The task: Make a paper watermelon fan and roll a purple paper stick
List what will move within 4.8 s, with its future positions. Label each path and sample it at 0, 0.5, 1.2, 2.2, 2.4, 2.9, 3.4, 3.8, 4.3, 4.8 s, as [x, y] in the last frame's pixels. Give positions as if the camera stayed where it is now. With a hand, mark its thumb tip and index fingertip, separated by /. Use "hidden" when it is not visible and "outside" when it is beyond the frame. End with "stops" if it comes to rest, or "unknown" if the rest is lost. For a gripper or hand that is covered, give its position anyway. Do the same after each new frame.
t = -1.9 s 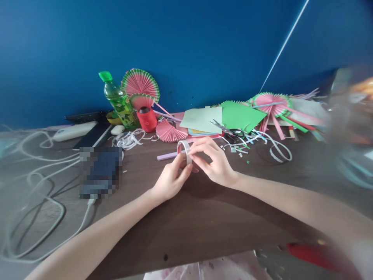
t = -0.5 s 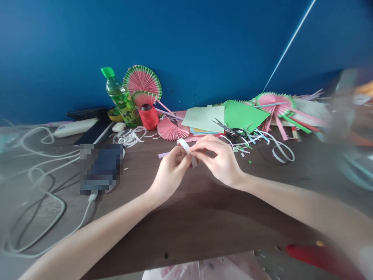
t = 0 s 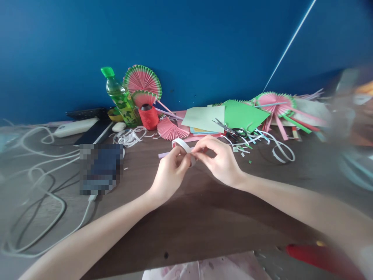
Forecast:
white tape roll: [184, 150] [184, 149] [186, 155] [184, 153] [186, 153] [178, 150] [181, 149] [177, 145] [177, 140] [190, 152]
left hand: [190, 155]/[190, 159] [191, 159]/[189, 164] [192, 151]/[190, 159] [190, 151]/[193, 148] [194, 156]/[194, 147] [186, 149]/[187, 147] [194, 157]/[193, 141] [184, 147]/[186, 136] [188, 154]/[191, 136] [185, 150]/[195, 146]
right hand: [194, 153]/[194, 155] [196, 154]/[196, 160] [198, 159]/[195, 164] [195, 160]/[195, 161] [196, 155]/[197, 154] [193, 166]/[195, 166] [199, 152]/[201, 149] [195, 172]/[197, 173] [203, 152]/[207, 149] [210, 141]/[211, 134]

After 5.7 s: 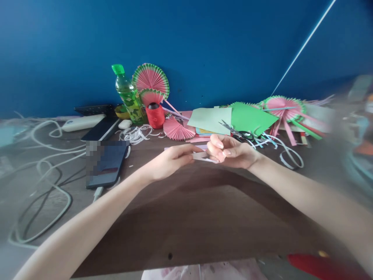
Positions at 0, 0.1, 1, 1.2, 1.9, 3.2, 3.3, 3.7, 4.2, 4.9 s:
white tape roll: [203, 156] [203, 154] [153, 142] [154, 145] stops
folded purple paper: [198, 148] [198, 148] [198, 148] [192, 148] [204, 165] stops
white tape strip: hidden hidden [209, 145] [210, 145] [199, 157] [202, 162] stops
left hand: [195, 157]/[204, 153] [194, 153]/[202, 149] [164, 145]/[166, 140] [178, 155]/[180, 153] [206, 186]/[208, 170] [212, 198]/[211, 176] stops
right hand: [225, 155]/[223, 149] [221, 153]/[222, 148] [217, 131]/[221, 127] [218, 130]/[222, 127] [203, 148]/[208, 142] [203, 155]/[208, 152] [203, 156]/[208, 152] [203, 156]/[208, 152] [203, 157]/[206, 154] [203, 159]/[205, 156]

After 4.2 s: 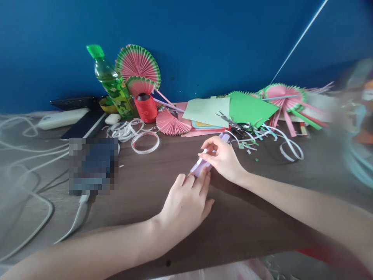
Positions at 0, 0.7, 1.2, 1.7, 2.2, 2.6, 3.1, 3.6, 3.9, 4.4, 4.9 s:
folded purple paper: [204, 163] [203, 164] [203, 163] [204, 163] [204, 163] [204, 163] [204, 163] [204, 162] [204, 162] [204, 162] [197, 161]
left hand: [211, 198]/[209, 174] [212, 197]/[209, 174] [211, 199]/[209, 173] [212, 198]/[209, 174] [212, 199]/[209, 174] [212, 199]/[209, 175] [212, 200]/[209, 174] [211, 199]/[209, 174] [211, 199]/[209, 174] [212, 199]/[209, 173] [187, 163]/[187, 159]
right hand: [200, 154]/[204, 150] [201, 156]/[202, 153] [201, 155]/[202, 153] [203, 152]/[202, 150] [204, 153]/[203, 150] [204, 152]/[204, 150] [205, 151]/[204, 151] [212, 148]/[204, 148] [198, 155]/[198, 146] [204, 151]/[202, 146] [205, 149]/[201, 150]

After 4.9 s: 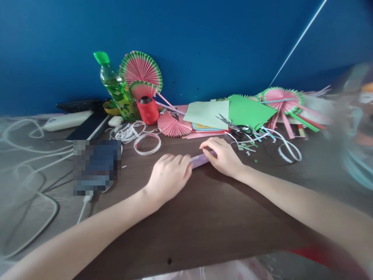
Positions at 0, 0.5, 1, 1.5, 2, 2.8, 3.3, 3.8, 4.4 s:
white tape roll: [147, 144] [151, 144] [189, 144] [195, 146] [189, 140] [187, 135] [188, 138] [191, 143] [187, 143]
folded purple paper: [197, 161] [186, 162] [194, 161] stops
left hand: [188, 164]/[188, 160] [158, 151]/[156, 152] [188, 152]/[190, 150] [190, 156]/[190, 157] [185, 149]/[185, 158] [188, 147]/[188, 154] [188, 150]/[189, 156] [186, 148]/[188, 153] [183, 145]/[185, 154]
right hand: [205, 150]/[201, 151] [200, 158]/[193, 155] [202, 152]/[198, 133] [206, 145]/[199, 134] [209, 145]/[197, 132] [207, 141]/[194, 123] [208, 139]/[194, 127] [206, 136]/[210, 136] [206, 139]/[210, 140]

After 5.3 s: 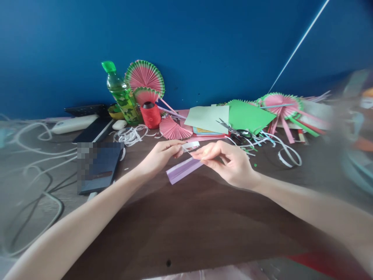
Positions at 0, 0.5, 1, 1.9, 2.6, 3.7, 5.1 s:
white tape roll: [186, 147] [170, 145] [163, 152] stops
folded purple paper: [191, 166] [191, 166] [196, 163] [216, 180] [210, 179] stops
white tape strip: [191, 154] [199, 146] [205, 145] [205, 154] [204, 151] [204, 163] [204, 162]
left hand: [183, 146]/[188, 153] [172, 149]/[173, 155] [195, 172]/[194, 168] [201, 189]/[215, 185] [215, 210]/[207, 187] [215, 207]/[211, 183] [216, 205]/[213, 187]
right hand: [204, 162]/[206, 164] [214, 136]/[218, 137] [210, 136]/[218, 131] [205, 146]/[208, 138] [204, 149]/[211, 137] [199, 160]/[200, 148] [199, 150]/[196, 152]

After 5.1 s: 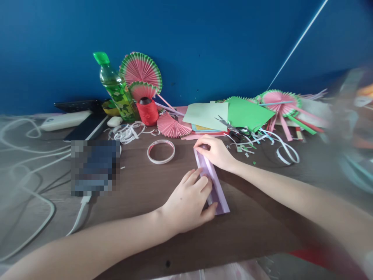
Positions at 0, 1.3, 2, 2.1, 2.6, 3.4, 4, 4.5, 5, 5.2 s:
folded purple paper: [210, 178] [212, 180] [209, 189] [209, 193] [201, 204] [197, 200] [187, 176] [189, 170] [188, 171] [188, 172]
left hand: [216, 204]/[213, 186] [214, 200]/[211, 183] [190, 157]/[188, 166] [191, 156]/[188, 166] [184, 157]/[183, 165] [185, 160]/[185, 166] [188, 162]/[188, 168] [184, 161]/[188, 166] [187, 160]/[193, 160] [187, 162]/[194, 160]
right hand: [198, 148]/[195, 150] [197, 147]/[194, 149] [197, 151]/[193, 146] [195, 153]/[192, 148] [195, 159]/[191, 157] [198, 157]/[188, 154] [199, 145]/[198, 141] [208, 132]/[206, 131] [193, 153]/[192, 159] [191, 155]/[191, 162]

